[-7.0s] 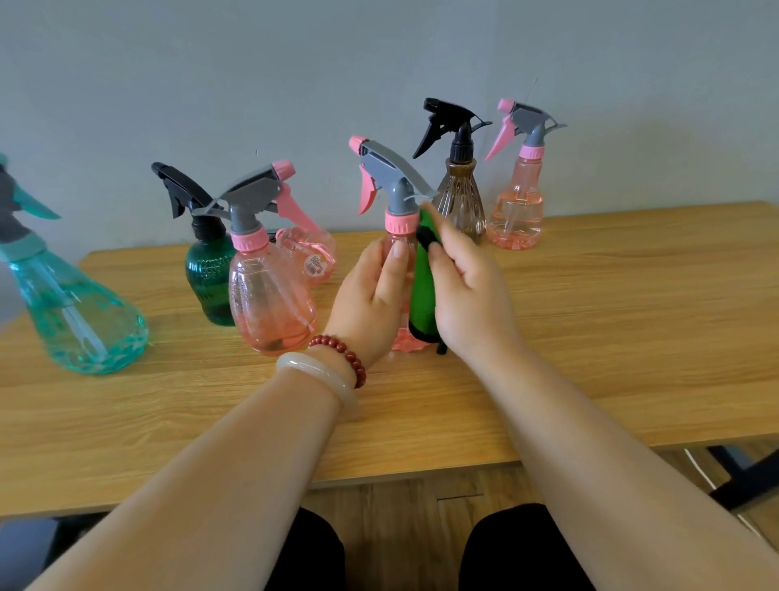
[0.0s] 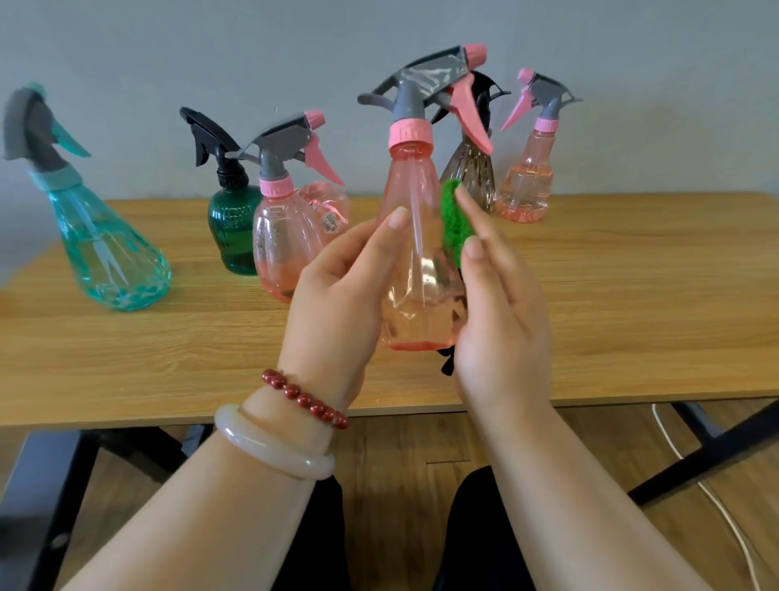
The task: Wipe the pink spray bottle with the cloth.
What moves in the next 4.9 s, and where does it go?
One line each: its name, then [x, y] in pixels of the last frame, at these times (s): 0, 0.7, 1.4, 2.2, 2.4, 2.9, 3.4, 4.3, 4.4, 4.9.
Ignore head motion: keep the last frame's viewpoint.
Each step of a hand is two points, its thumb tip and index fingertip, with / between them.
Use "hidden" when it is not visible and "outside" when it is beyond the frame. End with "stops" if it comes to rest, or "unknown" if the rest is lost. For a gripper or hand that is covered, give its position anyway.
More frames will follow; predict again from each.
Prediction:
pink spray bottle with grey head: [416, 232] [400, 228] [417, 238] [409, 239] [423, 238] [387, 224] [399, 229] [389, 217] [402, 226] [430, 219]
green cloth with black trim: [456, 241] [422, 246] [456, 254] [432, 255] [458, 268] [422, 233] [424, 248] [407, 254] [433, 248] [456, 219]
left hand: [409, 215]/[419, 221] [394, 201]/[417, 208] [406, 225]/[430, 240] [403, 224]/[421, 243] [408, 227]/[425, 238] [407, 221]/[412, 254] [415, 222]/[417, 253] [392, 193]/[413, 224] [401, 207]/[419, 228] [430, 206]/[439, 230]
right hand: [474, 240]/[469, 184] [439, 266]/[430, 198] [451, 252]/[435, 209] [446, 266]/[429, 212] [448, 250]/[420, 217] [423, 250]/[424, 198] [433, 271]/[425, 212] [429, 272]/[413, 222] [449, 253]/[432, 204] [473, 240]/[466, 192]

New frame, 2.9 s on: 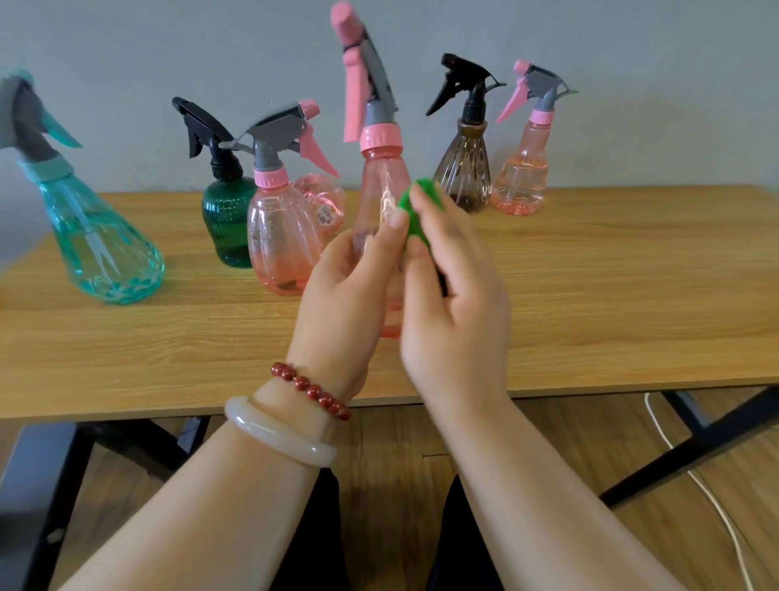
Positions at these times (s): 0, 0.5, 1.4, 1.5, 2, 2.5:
pink spray bottle with grey head: [383, 213] [395, 218] [385, 206] [399, 215] [426, 208] [419, 216]
green cloth with black trim: [419, 222] [420, 237] [404, 243] [429, 237] [452, 209] [454, 207]
left hand: [403, 209]/[409, 244] [411, 211]/[414, 243] [388, 181]/[410, 214] [397, 195]/[415, 218] [426, 194]/[435, 219] [409, 208]/[431, 219]
right hand: [420, 239]/[420, 187] [429, 261]/[422, 201] [426, 261]/[409, 211] [446, 242]/[429, 193] [469, 229]/[463, 181] [462, 213]/[453, 159]

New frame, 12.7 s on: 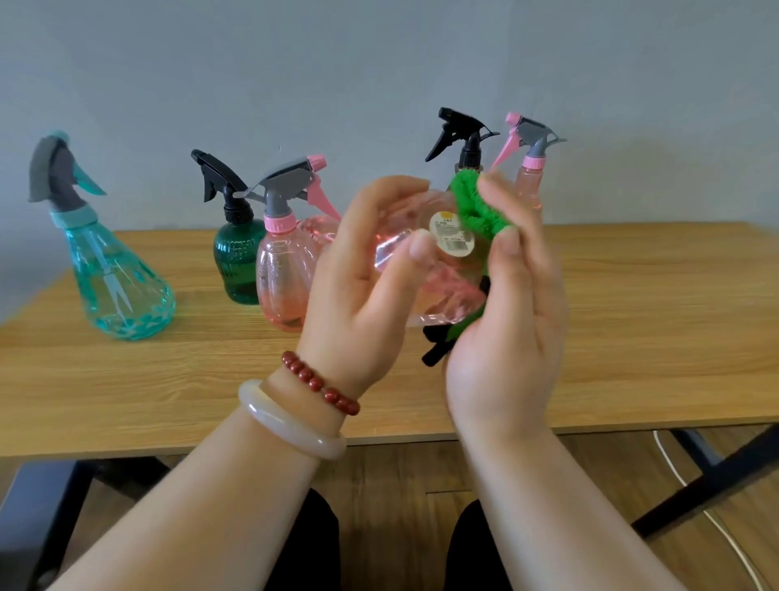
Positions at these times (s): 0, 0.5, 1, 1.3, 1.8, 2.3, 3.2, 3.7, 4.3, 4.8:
pink spray bottle with grey head: [426, 258] [418, 267] [412, 274] [418, 289] [415, 296] [412, 301] [404, 265] [410, 261] stops
green cloth with black trim: [484, 232] [472, 259] [460, 284] [465, 277] [456, 290] [451, 295] [427, 253] [446, 240] [461, 236] [461, 243]

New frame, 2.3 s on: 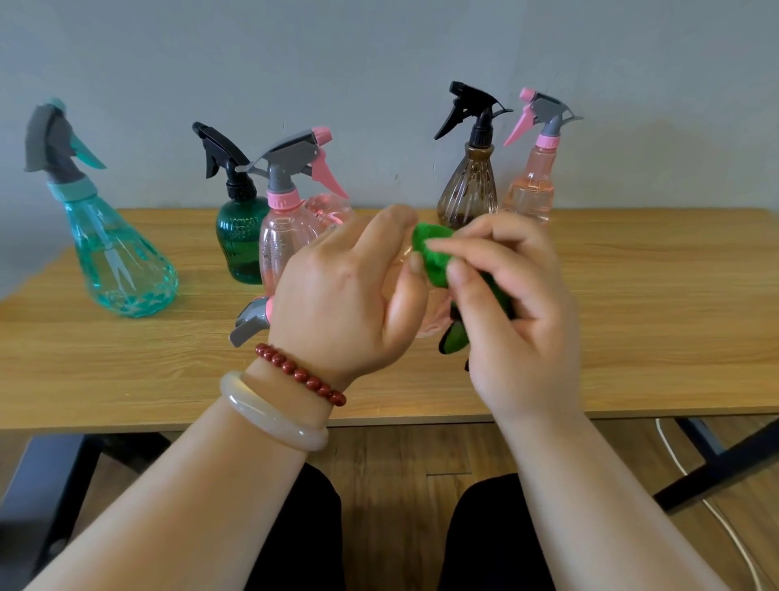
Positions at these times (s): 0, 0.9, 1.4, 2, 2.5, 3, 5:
pink spray bottle with grey head: [420, 280] [413, 241] [418, 237] [421, 239] [422, 242] [423, 244] [439, 237]
green cloth with black trim: [460, 274] [437, 229] [457, 215] [473, 211] [473, 219] [473, 226] [495, 260]
left hand: [410, 238]/[414, 221] [377, 199]/[391, 192] [378, 189]/[389, 175] [371, 190]/[393, 174] unknown
right hand: [455, 259]/[434, 236] [448, 247]/[443, 188] [473, 215]/[452, 167] [490, 190]/[463, 174] unknown

